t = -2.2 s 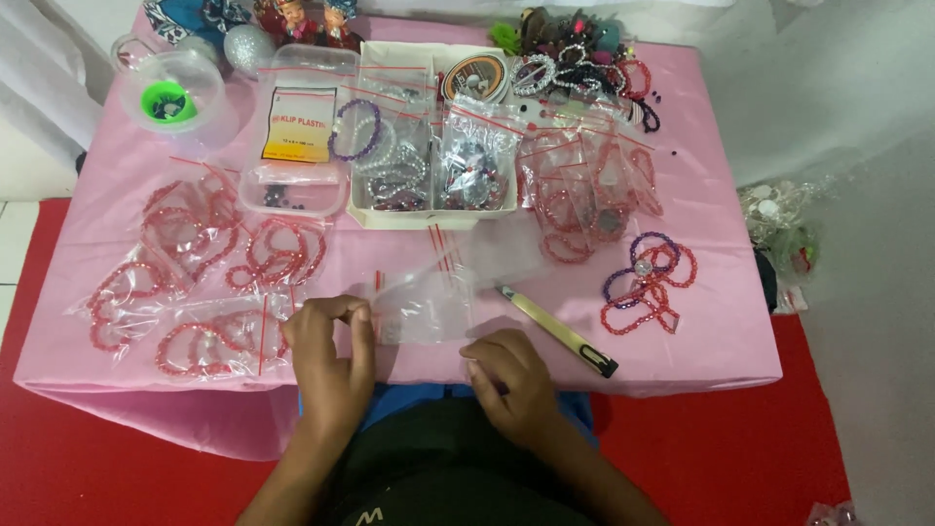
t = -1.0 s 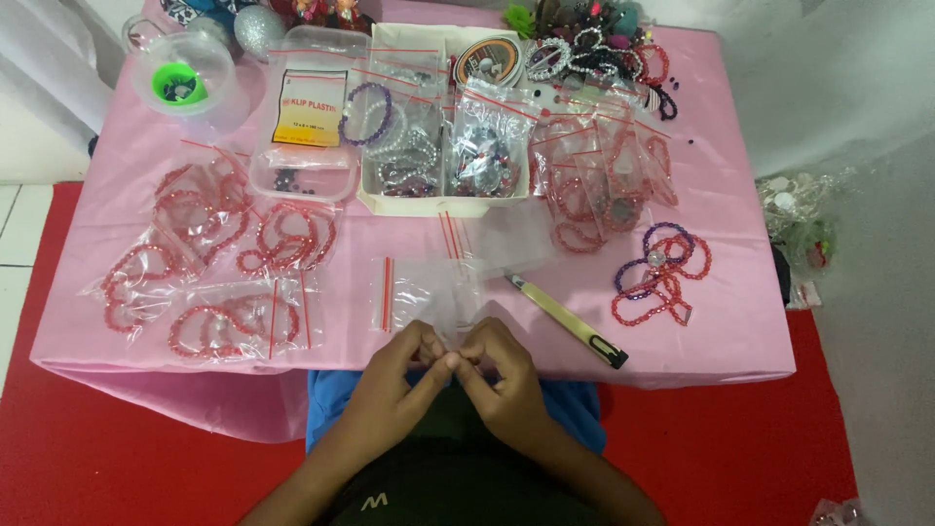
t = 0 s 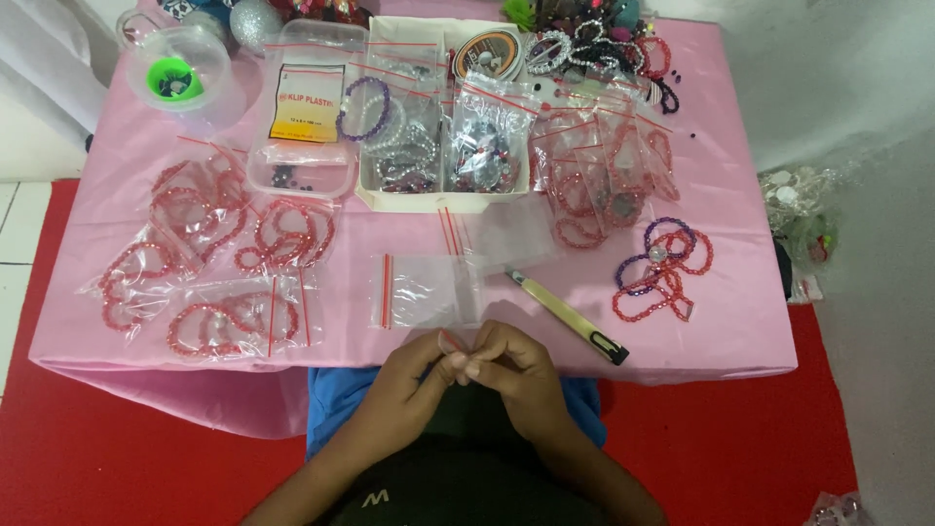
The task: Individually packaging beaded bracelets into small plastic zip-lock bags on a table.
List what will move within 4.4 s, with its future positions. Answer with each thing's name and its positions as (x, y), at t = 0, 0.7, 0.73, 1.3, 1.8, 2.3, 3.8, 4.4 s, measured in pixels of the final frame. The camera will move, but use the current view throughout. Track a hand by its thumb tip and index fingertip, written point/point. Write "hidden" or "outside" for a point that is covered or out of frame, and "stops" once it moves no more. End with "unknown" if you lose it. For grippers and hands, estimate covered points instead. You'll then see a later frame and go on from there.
small clear zip-lock bag: (465, 329) (487, 341) (485, 345) (469, 343) (463, 395) (481, 412) (484, 345) (458, 380)
red beaded bracelet with charm: (669, 286) (669, 286) (669, 286) (669, 286) (669, 286) (669, 286) (675, 236) (469, 352)
left hand: (465, 355)/(465, 379) (473, 387)/(453, 400) (468, 387)/(450, 397) (466, 395)/(453, 403) (473, 432)/(482, 362) (470, 412)/(477, 404) (474, 345)/(482, 328) (467, 362)/(478, 349)
right hand: (465, 366)/(477, 372) (529, 331)/(536, 350) (522, 334)/(528, 347) (470, 352)/(471, 324) (489, 394)/(455, 389) (564, 370)/(537, 361) (849, 275)/(818, 209) (467, 358)/(475, 337)

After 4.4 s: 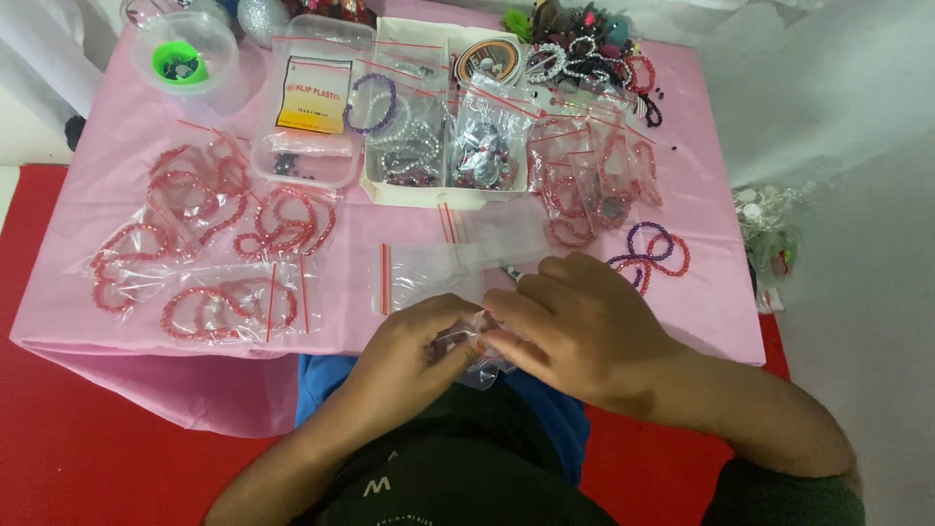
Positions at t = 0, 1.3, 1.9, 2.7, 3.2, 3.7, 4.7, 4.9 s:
small clear zip-lock bag: (475, 354) (481, 335) (487, 323) (485, 343) (488, 333) (474, 330) (480, 300) (485, 318)
red beaded bracelet with charm: (489, 324) (543, 274) (531, 289) (506, 291) (493, 309) (474, 321) (486, 309) (489, 327)
left hand: (483, 338)/(492, 327) (476, 327)/(475, 329) (487, 316)/(474, 316) (473, 308)/(475, 290) (484, 320)/(475, 295) (483, 312)/(478, 288) (455, 290)/(456, 283) (456, 306)/(455, 299)
right hand: (485, 332)/(497, 310) (552, 262)/(547, 262) (548, 256)/(528, 270) (542, 239)/(509, 238) (507, 274)/(472, 273) (485, 291)/(492, 280) (506, 305)/(489, 305) (504, 311)/(488, 310)

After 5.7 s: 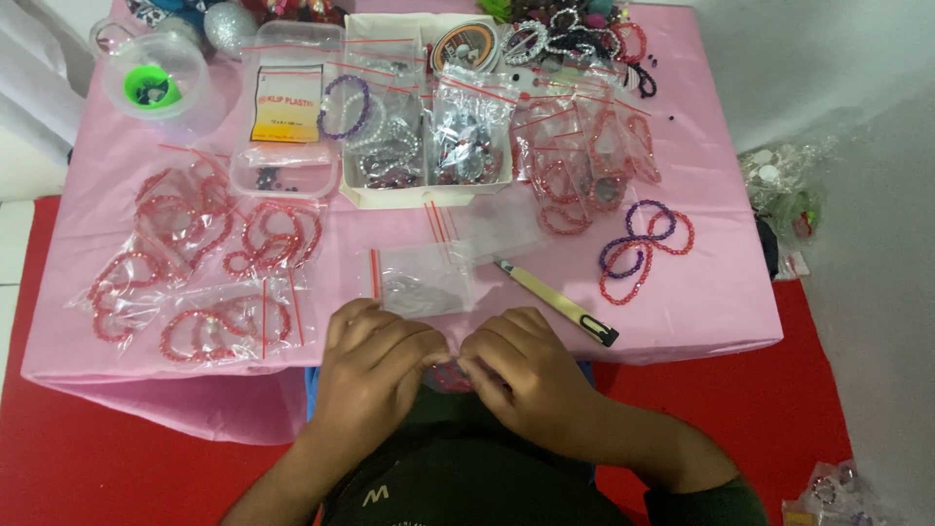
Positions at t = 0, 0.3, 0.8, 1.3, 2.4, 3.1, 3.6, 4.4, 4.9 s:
small clear zip-lock bag: (449, 374) (408, 347) (449, 374) (597, 131) (573, 141) stops
small clear zip-lock bag: (418, 281) (418, 281) (418, 281) (417, 276) (380, 276) (462, 271) (457, 284) (463, 306) (496, 369)
red beaded bracelet with charm: (449, 378) (417, 351) (451, 377) (595, 140) hidden hidden hidden hidden hidden
left hand: (426, 339)/(439, 349) (361, 323)/(393, 344) (441, 362)/(445, 349) (426, 314)/(422, 294) (328, 253)/(316, 255) (387, 293)/(377, 297) (435, 320)/(429, 327) (460, 366)/(447, 327) (487, 407)/(495, 347)
right hand: (462, 360)/(469, 363) (485, 369)/(486, 373) (479, 356)/(476, 357) (604, 150)/(639, 104) (465, 264)/(512, 215) (441, 301)/(451, 306) (445, 326)/(464, 329) (464, 346)/(449, 347) (529, 357)/(493, 344)

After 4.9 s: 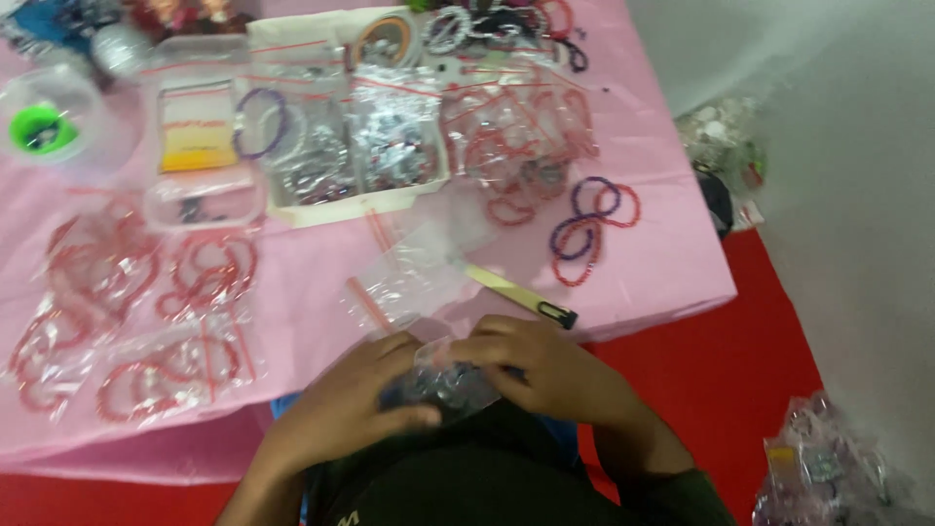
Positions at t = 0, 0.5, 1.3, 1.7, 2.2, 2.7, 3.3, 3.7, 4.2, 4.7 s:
small clear zip-lock bag: (446, 380) (452, 363) (430, 331) (444, 329) (444, 353) (420, 354) (414, 339) (413, 339) (408, 332) (412, 321)
red beaded bracelet: (577, 257) (583, 255) (601, 253) (537, 259) (436, 330) (410, 343) (406, 333) (402, 333) (408, 340) (419, 331)
left hand: (442, 421)/(446, 355) (461, 359)/(451, 362) (435, 340)/(418, 323) (443, 333)/(435, 315) (433, 357)/(434, 323) (405, 343)/(420, 313) (390, 336)/(393, 298) (390, 336)/(392, 293) (393, 342)/(388, 290) (403, 358)/(409, 344)
right hand: (478, 362)/(438, 355) (598, 220)/(593, 223) (609, 248)/(616, 240) (601, 243)/(597, 222) (473, 322)/(463, 321) (411, 333)/(407, 326) (416, 315)/(428, 318) (408, 317)/(385, 280) (414, 329)/(376, 321) (411, 318)/(399, 307)

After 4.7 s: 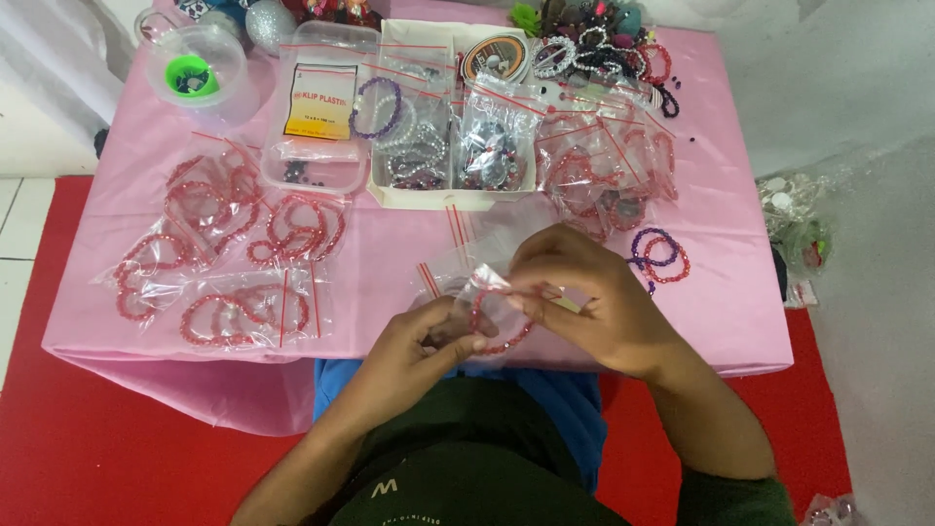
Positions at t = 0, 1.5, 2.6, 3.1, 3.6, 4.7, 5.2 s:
small clear zip-lock bag: (489, 313) (473, 366) (596, 199) (622, 157) stops
small clear zip-lock bag: (451, 272) (451, 272) (471, 285) (460, 305) (460, 271) (592, 277) (596, 277)
small clear zip-lock bag: hidden hidden hidden hidden hidden (483, 241) (461, 238)
red beaded bracelet: (500, 321) (474, 370) (601, 200) (625, 151) stops
left hand: (484, 342)/(488, 331) (459, 358)/(452, 363) (475, 355)/(476, 306) (423, 344)/(441, 331) (421, 262)/(411, 261) (476, 286)/(486, 278) (483, 278)/(469, 238)
right hand: (513, 303)/(504, 291) (504, 359)/(503, 365) (680, 185)/(673, 196) (645, 210)/(648, 186) (457, 328)/(459, 314) (620, 263)/(609, 257) (631, 274)/(631, 271)

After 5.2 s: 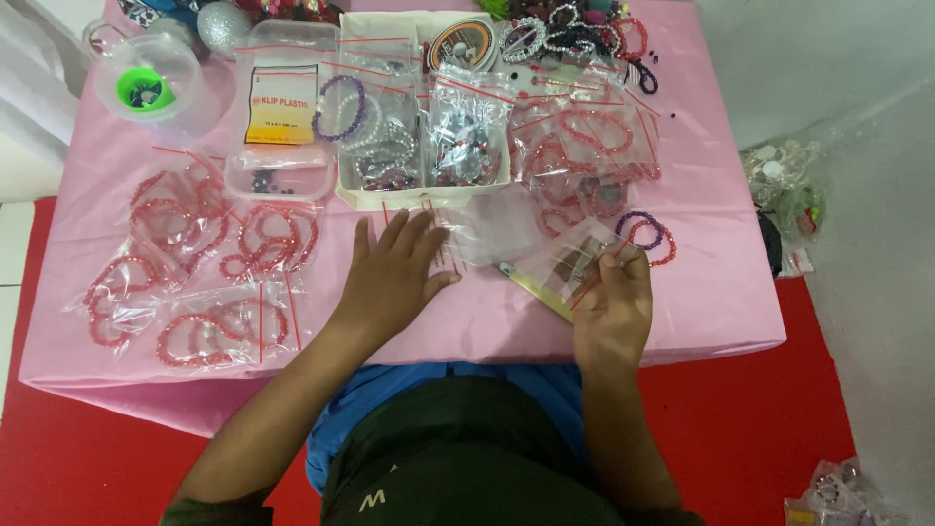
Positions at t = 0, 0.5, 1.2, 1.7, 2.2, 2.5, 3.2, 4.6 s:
small clear zip-lock bag: (576, 263) (561, 268) (493, 295) (481, 327) (479, 316) (468, 327) (470, 348) (494, 362)
left hand: (458, 273)/(443, 232) (469, 257)/(447, 218) (483, 321)/(482, 298) (492, 348)/(479, 319) (463, 332)/(483, 297) (467, 332)/(465, 326) (480, 361)/(459, 357) (503, 430)/(509, 294)
right hand: (609, 258)/(609, 255) (589, 261)/(590, 261) (528, 280)/(532, 285) (474, 317)/(518, 343) (484, 319)/(480, 319) (469, 319)/(476, 336) (467, 341)/(478, 358) (513, 354)/(489, 348)

